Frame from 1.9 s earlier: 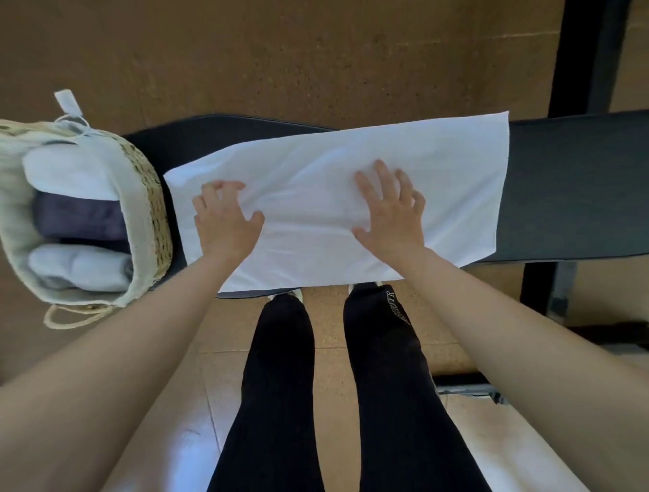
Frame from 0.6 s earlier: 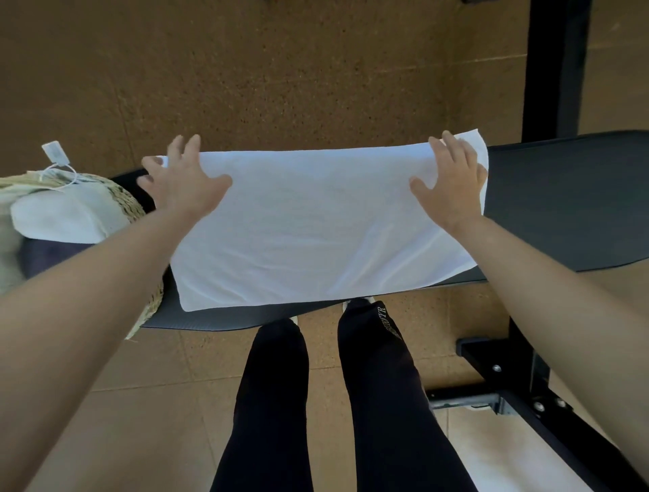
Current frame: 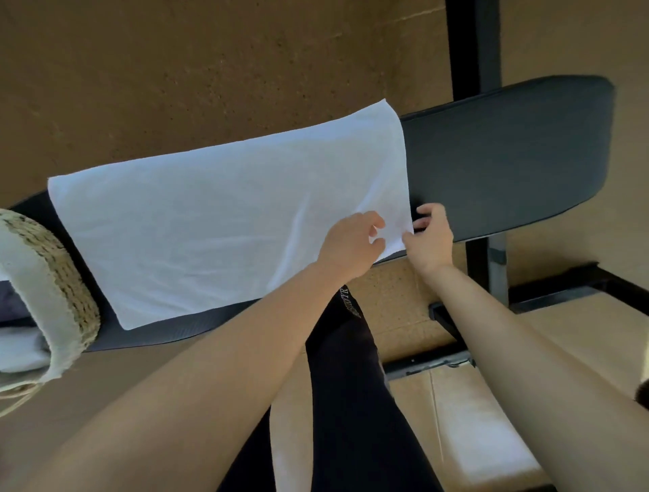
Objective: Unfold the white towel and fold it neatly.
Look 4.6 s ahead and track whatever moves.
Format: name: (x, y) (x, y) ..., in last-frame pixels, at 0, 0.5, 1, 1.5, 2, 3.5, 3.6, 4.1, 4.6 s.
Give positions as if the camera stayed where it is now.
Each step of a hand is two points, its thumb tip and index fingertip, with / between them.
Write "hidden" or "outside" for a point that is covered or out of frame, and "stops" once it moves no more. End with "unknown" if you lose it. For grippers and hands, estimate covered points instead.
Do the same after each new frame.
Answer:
white towel: (241, 221) (235, 223) (223, 226) (169, 237) (125, 254) (163, 249) (168, 262) (130, 261) (142, 242)
left hand: (380, 240)/(382, 228) (393, 236)/(396, 233) (304, 241)/(303, 245) (172, 295)/(171, 298) (120, 327)/(119, 331) (134, 335)/(129, 341) (135, 350)/(129, 350) (71, 321)/(72, 310) (54, 248)/(67, 240)
right hand: (406, 234)/(419, 210) (404, 160)/(419, 150) (347, 81)/(348, 73) (154, 107)/(148, 113) (44, 162)/(40, 166) (264, 288)/(266, 292) (269, 298)/(272, 295) (232, 252)/(229, 245) (181, 189)/(191, 180)

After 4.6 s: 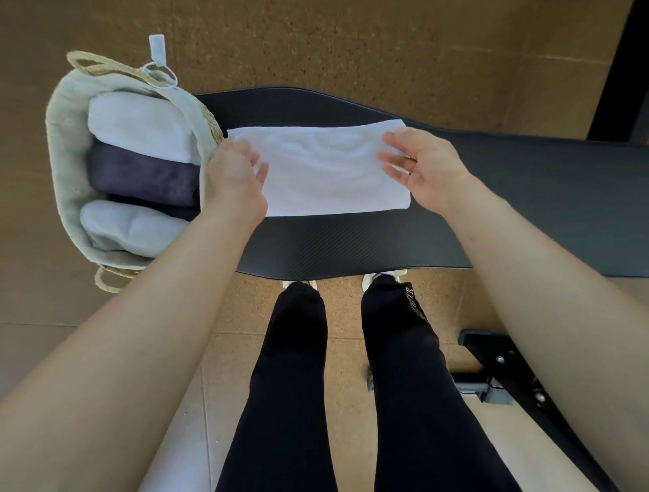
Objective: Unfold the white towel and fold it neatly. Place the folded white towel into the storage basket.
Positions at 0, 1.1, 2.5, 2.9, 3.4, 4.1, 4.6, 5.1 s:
white towel: (322, 170) (360, 177) (323, 185) (323, 184) (311, 197) (316, 212) (221, 227) (114, 125)
left hand: (247, 147)/(247, 144) (373, 216)/(357, 156) (318, 202)/(311, 171) (338, 217)/(304, 161) (281, 174)/(288, 177) (304, 210)/(288, 187) (195, 226)/(179, 206) (85, 111)/(95, 135)
right hand: (394, 133)/(394, 129) (418, 144)/(410, 149) (350, 212)/(347, 157) (337, 210)/(368, 153) (364, 218)/(321, 185) (334, 244)/(341, 206) (259, 259)/(249, 211) (168, 156)/(136, 127)

